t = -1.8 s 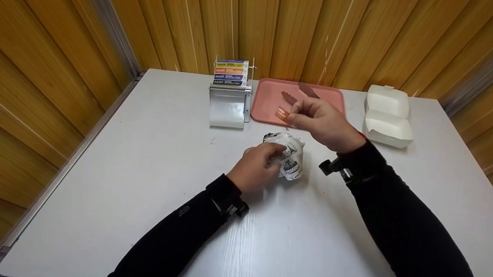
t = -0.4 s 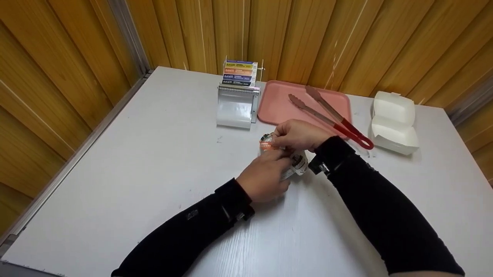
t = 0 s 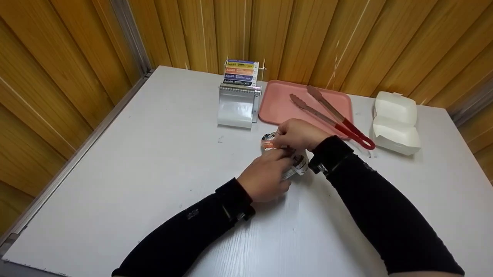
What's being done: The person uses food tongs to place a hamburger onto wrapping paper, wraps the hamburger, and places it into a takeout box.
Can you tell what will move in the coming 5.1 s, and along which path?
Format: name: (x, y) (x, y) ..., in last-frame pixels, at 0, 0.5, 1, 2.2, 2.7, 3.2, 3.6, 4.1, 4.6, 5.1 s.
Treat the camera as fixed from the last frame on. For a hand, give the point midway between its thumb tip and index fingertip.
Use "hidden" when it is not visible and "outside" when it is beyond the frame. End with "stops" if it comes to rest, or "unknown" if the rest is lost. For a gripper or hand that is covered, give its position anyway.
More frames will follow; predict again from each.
paper-wrapped hamburger: (286, 155) (285, 155) (284, 156) (287, 156) (292, 153) (291, 152) (291, 152) (291, 151) (291, 151) (303, 154)
orange sticker label: (268, 145) (267, 146) (269, 144) (280, 143) (288, 139) (291, 139) (291, 138) (292, 138) (291, 138) (297, 141)
left hand: (294, 175) (294, 172) (275, 149) (286, 152) (295, 147) (294, 152) (296, 151) (292, 151) (291, 152) (301, 154)
right hand: (283, 148) (284, 147) (285, 146) (288, 148) (295, 158) (293, 157) (295, 155) (295, 156) (295, 156) (348, 125)

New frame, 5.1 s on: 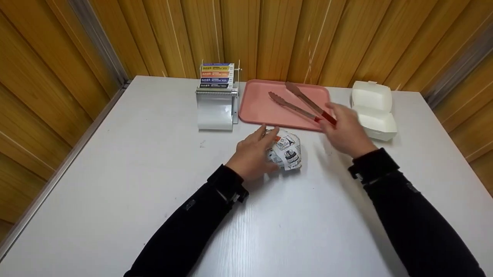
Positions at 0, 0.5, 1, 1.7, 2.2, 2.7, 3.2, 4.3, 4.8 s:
paper-wrapped hamburger: (283, 150) (283, 150) (276, 150) (265, 150) (261, 149) (255, 147) (246, 142) (292, 159) (290, 170)
orange sticker label: (277, 138) hidden hidden hidden hidden hidden hidden hidden (279, 159)
clamshell takeout box: (374, 110) (373, 110) (390, 119) (404, 163) (351, 165) (310, 174) (285, 156) (290, 147) (290, 147)
left hand: (282, 151) (283, 155) (274, 157) (262, 159) (256, 158) (251, 156) (244, 151) (287, 170) (287, 177)
right hand: (325, 118) (371, 134) (381, 140) (359, 162) (311, 179) (271, 198) (280, 198) (302, 164) (294, 173)

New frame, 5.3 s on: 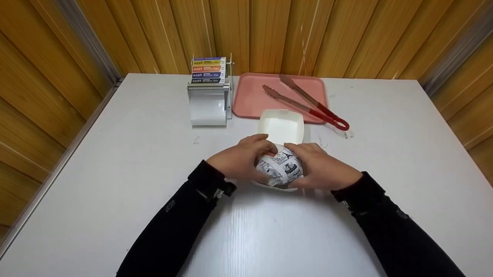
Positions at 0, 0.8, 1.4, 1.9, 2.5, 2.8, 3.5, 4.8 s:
paper-wrapped hamburger: (279, 166) (278, 167) (281, 161) (281, 160) (283, 156) (286, 154) (284, 148) hidden
orange sticker label: (270, 154) (270, 155) (274, 151) (273, 149) (274, 146) (276, 144) (275, 139) hidden
clamshell takeout box: (280, 143) (280, 143) (280, 143) (280, 143) (280, 143) (281, 134) (279, 129) (275, 135)
left hand: (277, 172) (274, 170) (277, 163) (276, 157) (286, 172) (288, 167) (286, 161) (273, 139)
right hand: (290, 168) (292, 170) (295, 165) (294, 164) (294, 159) (304, 128) (300, 101) (293, 143)

